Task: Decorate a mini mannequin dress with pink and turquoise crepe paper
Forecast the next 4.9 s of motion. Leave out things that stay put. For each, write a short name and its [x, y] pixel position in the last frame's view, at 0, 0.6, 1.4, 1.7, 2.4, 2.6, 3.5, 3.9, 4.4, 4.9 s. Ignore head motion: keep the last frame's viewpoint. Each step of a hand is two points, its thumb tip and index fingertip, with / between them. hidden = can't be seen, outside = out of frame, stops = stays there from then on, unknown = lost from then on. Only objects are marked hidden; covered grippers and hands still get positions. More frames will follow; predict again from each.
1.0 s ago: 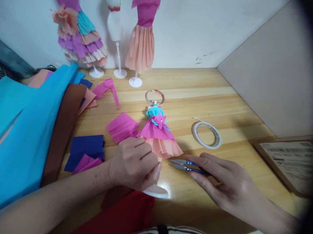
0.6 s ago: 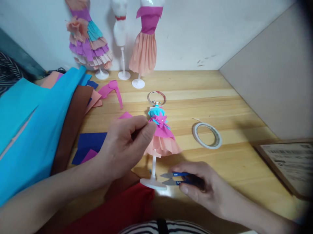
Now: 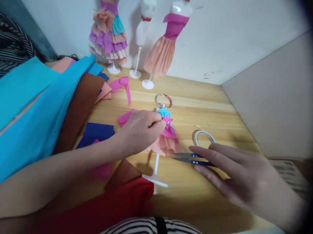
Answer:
mini mannequin in turquoise, pink and peach dress: [163, 133] [154, 135] [157, 134] [157, 134] [163, 133] [167, 131] [203, 79] [195, 76] [169, 56] [174, 72]
blue thread snips: [193, 159] [171, 148] [171, 148] [172, 150] [163, 165] [161, 162] [192, 133] [178, 126] [190, 118] [187, 114]
left hand: [160, 123]/[152, 136] [176, 119]/[153, 138] [170, 118]/[156, 135] [171, 119]/[160, 136] [173, 108]/[151, 136] [177, 107]/[152, 137] [194, 134]/[168, 144] [179, 124]/[163, 133] [168, 101]/[157, 114] [161, 111]/[155, 121]
right hand: [198, 164]/[189, 150] [186, 144]/[187, 154] [188, 144]/[188, 156] [187, 145]/[189, 156] [153, 168]/[162, 176] [149, 166]/[163, 173] [181, 141]/[178, 145] [165, 128]/[173, 137] [196, 124]/[182, 130] [196, 119]/[178, 124]

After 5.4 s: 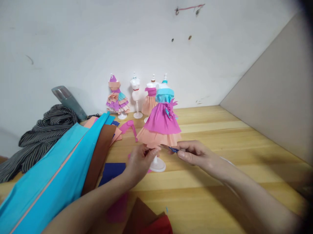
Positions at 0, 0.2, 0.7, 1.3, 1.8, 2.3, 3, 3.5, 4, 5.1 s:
blue thread snips: [173, 150] [173, 150] [174, 153] [173, 154] [178, 153] [185, 157] [185, 160] [195, 154] [177, 153] [183, 157]
left hand: [158, 149]/[157, 157] [157, 151]/[157, 156] [155, 154]/[154, 157] [154, 153]/[153, 159] [151, 153]/[152, 156] [153, 151]/[152, 157] [160, 151]/[160, 158] [161, 155]/[160, 163] [156, 150]/[153, 156] [153, 151]/[151, 155]
right hand: [176, 153]/[178, 161] [177, 153]/[181, 163] [179, 154]/[177, 163] [179, 156]/[182, 166] [180, 157]/[187, 167] [191, 160]/[187, 168] [193, 165]/[190, 173] [202, 161]/[191, 150] [183, 156]/[176, 163] [186, 161]/[185, 170]

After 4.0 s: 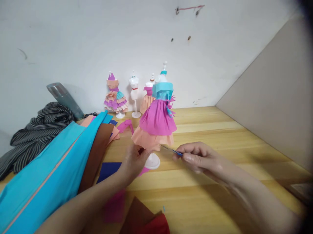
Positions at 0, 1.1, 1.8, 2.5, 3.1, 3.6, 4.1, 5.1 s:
mini mannequin in turquoise, pink and peach dress: [158, 118] [158, 119] [163, 123] stops
blue thread snips: [176, 153] [182, 156] [175, 155] [170, 158] [168, 157] [167, 156] [171, 163] [170, 154]
left hand: [154, 150]/[152, 155] [151, 150]/[149, 155] [150, 151]/[152, 151] [148, 149]/[150, 149] [149, 149]/[151, 151] [148, 149]/[148, 156] [153, 155]/[154, 158] [157, 155]/[154, 161]
right hand: [182, 156]/[174, 162] [185, 161]/[183, 170] [180, 161]/[178, 170] [176, 159]/[169, 166] [173, 158]/[166, 167] [173, 158]/[171, 169] [172, 169]/[175, 175] [175, 156]/[185, 166]

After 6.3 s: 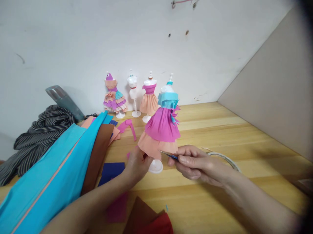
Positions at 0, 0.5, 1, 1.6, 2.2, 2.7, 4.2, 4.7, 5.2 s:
mini mannequin in turquoise, pink and peach dress: [163, 124] [162, 126] [159, 124] [160, 126] [156, 127] hidden [166, 145] [168, 143] [171, 143]
blue thread snips: [172, 155] [171, 155] [174, 155] [177, 156] [182, 155] [183, 162] [197, 191] outside outside
red crepe paper sheet: [157, 224] [157, 224] [157, 224] [157, 224] [157, 224] [157, 224] [157, 224] outside outside
left hand: [153, 154]/[156, 149] [152, 154]/[156, 152] [150, 152]/[151, 154] [151, 155]/[152, 151] [150, 153]/[152, 150] unknown
right hand: [179, 159]/[171, 166] [176, 157]/[173, 166] [180, 157]/[177, 166] [181, 158]/[178, 165] [182, 159]/[187, 167] [185, 168]/[184, 171] [201, 202]/[208, 199] outside outside

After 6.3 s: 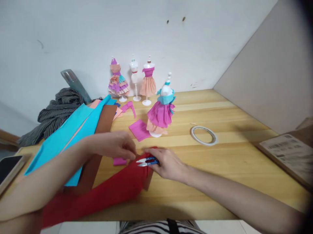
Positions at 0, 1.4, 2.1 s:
blue thread snips: [149, 161] [184, 138] [183, 137]
red crepe paper sheet: [103, 194] [132, 177] [132, 177]
left hand: [132, 152]/[130, 151] [165, 139]/[158, 133] [167, 134]/[164, 135]
right hand: [152, 162]/[145, 153] [187, 141]/[188, 142] [185, 140]/[184, 142]

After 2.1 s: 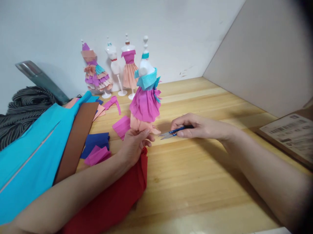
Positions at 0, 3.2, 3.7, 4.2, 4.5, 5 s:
blue thread snips: [174, 133] hidden hidden [157, 126] [161, 127] [164, 129]
left hand: [153, 131]/[150, 133] [150, 128]/[151, 131] [149, 128]/[152, 133] [153, 134]/[153, 133] [149, 133]/[149, 132] [142, 127]/[143, 132]

